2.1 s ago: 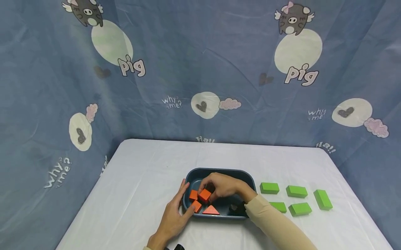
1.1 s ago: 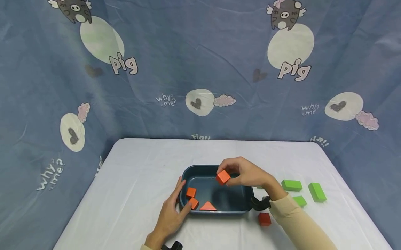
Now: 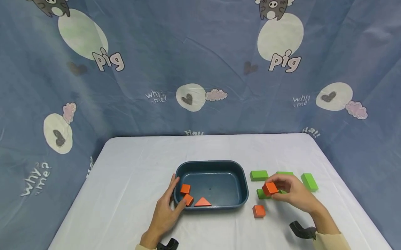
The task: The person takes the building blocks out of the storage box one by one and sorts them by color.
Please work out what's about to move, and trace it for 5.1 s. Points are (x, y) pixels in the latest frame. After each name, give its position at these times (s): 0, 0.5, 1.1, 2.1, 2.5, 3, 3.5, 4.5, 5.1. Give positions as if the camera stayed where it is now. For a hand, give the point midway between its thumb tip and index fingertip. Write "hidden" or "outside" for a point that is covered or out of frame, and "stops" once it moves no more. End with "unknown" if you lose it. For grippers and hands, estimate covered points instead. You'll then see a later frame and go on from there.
orange cube block: (270, 189) (279, 204) (281, 209) stops
right hand: (261, 189) (270, 203) (271, 208) (272, 206) (277, 199) (262, 187) (246, 174) (210, 165) (193, 168)

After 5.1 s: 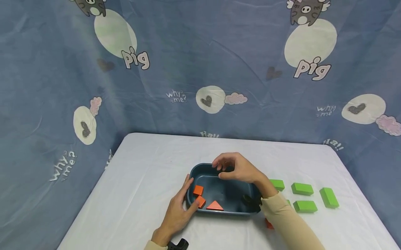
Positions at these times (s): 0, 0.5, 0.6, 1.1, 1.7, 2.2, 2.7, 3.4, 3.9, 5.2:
orange triangular block: (215, 206) (215, 206) (215, 206) (215, 206) (215, 206) (214, 206) (215, 206) (217, 196) (214, 194) (244, 189)
right hand: (210, 170) (203, 174) (202, 175) (201, 185) (201, 199) (205, 205) (209, 208) (212, 195) (207, 194) (236, 188)

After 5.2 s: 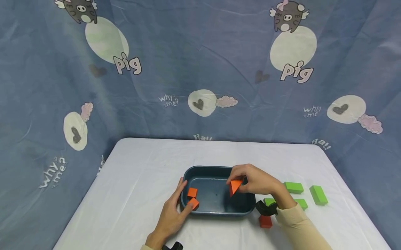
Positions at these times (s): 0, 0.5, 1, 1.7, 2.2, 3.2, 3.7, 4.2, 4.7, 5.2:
orange triangular block: (234, 187) (256, 189) (287, 198) (310, 214) (314, 220) (311, 223) (307, 224) stops
right hand: (227, 186) (248, 189) (275, 198) (298, 214) (299, 220) (299, 224) (298, 217) (285, 198) (270, 185) (251, 173)

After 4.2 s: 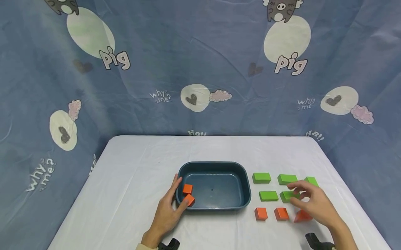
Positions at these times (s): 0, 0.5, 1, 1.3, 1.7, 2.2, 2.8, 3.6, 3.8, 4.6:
right hand: (280, 191) (265, 179) (246, 168) (238, 165) (226, 163) (211, 160) (197, 164) (188, 176) (188, 176) (183, 184)

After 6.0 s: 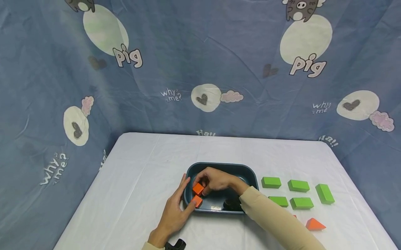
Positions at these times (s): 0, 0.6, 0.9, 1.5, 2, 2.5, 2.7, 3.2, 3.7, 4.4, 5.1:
orange cube block: (198, 189) (201, 183) (206, 177) (230, 171) (251, 173) (276, 179) (290, 183) (314, 192) (333, 203) (338, 216) (339, 222)
right hand: (193, 191) (195, 184) (200, 178) (222, 171) (243, 173) (268, 179) (280, 182) (302, 190) (320, 201) (326, 214) (326, 220)

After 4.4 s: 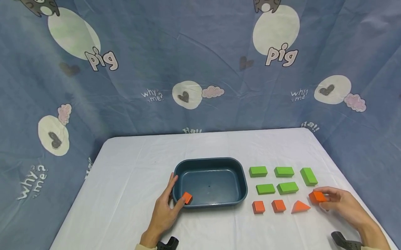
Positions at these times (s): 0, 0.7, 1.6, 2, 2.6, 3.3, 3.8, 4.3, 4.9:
orange cube block: (317, 198) (318, 204) (314, 206) stops
right hand: (309, 197) (309, 203) (308, 180) (295, 169) (272, 160) (243, 151) (224, 145) (209, 145) (196, 152)

